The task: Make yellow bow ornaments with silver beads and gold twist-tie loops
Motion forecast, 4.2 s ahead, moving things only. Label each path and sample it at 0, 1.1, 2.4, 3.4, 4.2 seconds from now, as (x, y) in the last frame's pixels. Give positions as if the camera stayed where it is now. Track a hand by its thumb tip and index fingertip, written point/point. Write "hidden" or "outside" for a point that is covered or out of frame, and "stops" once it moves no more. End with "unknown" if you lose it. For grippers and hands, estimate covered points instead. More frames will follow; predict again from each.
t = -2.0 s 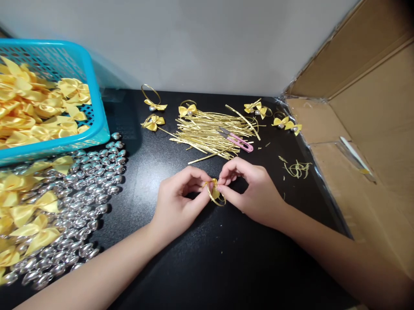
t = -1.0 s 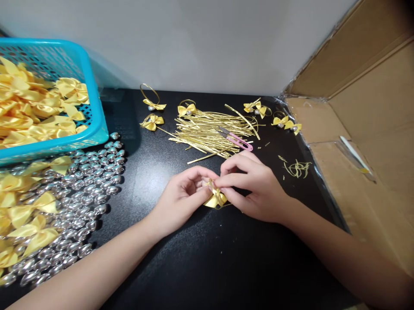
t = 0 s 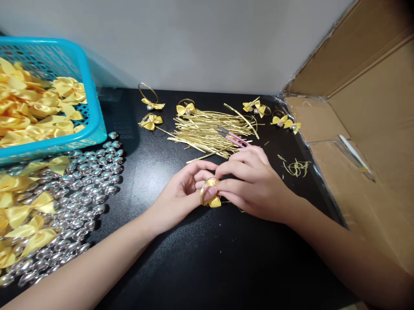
right hand: (218, 188)/(218, 190) (223, 188)/(223, 194) (225, 184)/(226, 190) (223, 183)/(220, 185) (224, 181)/(223, 184)

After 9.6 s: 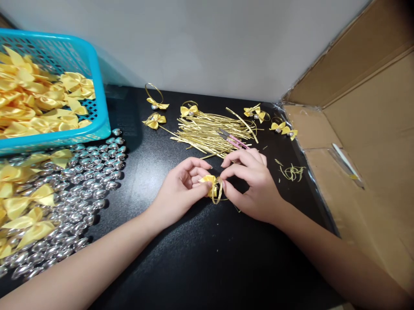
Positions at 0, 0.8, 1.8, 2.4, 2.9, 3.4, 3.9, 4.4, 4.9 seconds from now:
right hand: (224, 181)/(223, 184) (221, 199)/(228, 195) (224, 212)/(241, 202) (236, 188)/(246, 190) (231, 180)/(259, 189) (242, 162)/(249, 172) (226, 185)/(246, 186) (254, 153)/(269, 164) (250, 158)/(265, 165)

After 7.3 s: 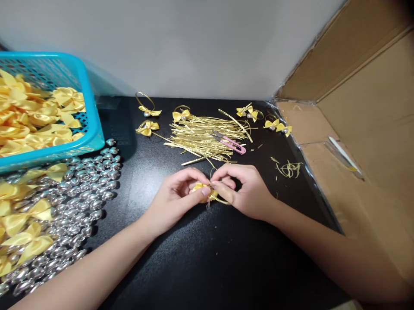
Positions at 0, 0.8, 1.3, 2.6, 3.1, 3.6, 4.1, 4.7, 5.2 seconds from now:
left hand: (211, 189)/(208, 187) (211, 189)/(211, 180) (204, 183)/(203, 185) (204, 187)/(201, 188) (205, 183)/(198, 185) (209, 189)/(199, 183) (210, 189)/(197, 183) (205, 183)/(192, 177) (206, 184)/(193, 179)
right hand: (212, 183)/(214, 189) (215, 183)/(214, 187) (217, 181)/(217, 185) (223, 176)/(223, 182) (222, 181)/(223, 184) (210, 184)/(211, 180) (214, 182)/(213, 186) (231, 167)/(231, 171) (224, 175)/(222, 172)

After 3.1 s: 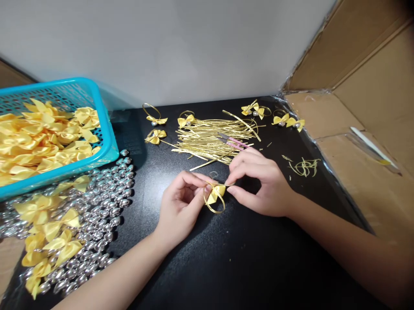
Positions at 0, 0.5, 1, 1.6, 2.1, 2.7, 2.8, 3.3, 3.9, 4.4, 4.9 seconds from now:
yellow bow ornament with gold loop and thread: (215, 193) (215, 195) (217, 195) (212, 191) (210, 192) (208, 198) (207, 197) (205, 195) (215, 211) (221, 212) (220, 210)
left hand: (213, 188)/(206, 191) (217, 194)/(206, 189) (218, 194)/(205, 188) (213, 187)/(200, 182) (213, 188)/(201, 184) (211, 197)/(206, 179) (208, 196)/(204, 175) (205, 194)/(196, 183) (217, 208)/(207, 199) (218, 207)/(208, 201) (217, 206)/(208, 204)
right hand: (230, 185)/(231, 189) (218, 189)/(219, 184) (222, 186)/(221, 190) (239, 169)/(239, 174) (231, 179)/(229, 176) (223, 192)/(227, 195) (228, 188)/(233, 191) (255, 189)/(258, 191) (225, 196)/(214, 180) (263, 174)/(249, 154) (234, 174)/(243, 171)

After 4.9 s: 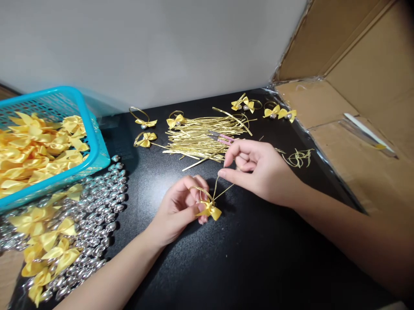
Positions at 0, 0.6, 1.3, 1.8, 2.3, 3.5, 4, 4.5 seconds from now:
yellow bow ornament with gold loop and thread: (210, 209) (212, 211) (209, 209) (196, 198) (194, 201) (195, 187) (184, 185) (186, 186)
left hand: (207, 205)/(198, 204) (209, 208)/(199, 210) (206, 206)/(197, 208) (200, 200)/(191, 197) (193, 202)/(195, 197) (204, 188)/(203, 181) (198, 180)/(197, 176) (197, 181)/(197, 178)
right hand: (222, 172)/(231, 168) (222, 170)/(227, 169) (223, 181)/(222, 178) (211, 200)/(209, 202) (207, 200)/(204, 199) (214, 191)/(209, 201) (227, 179)/(231, 176) (217, 187)/(220, 182)

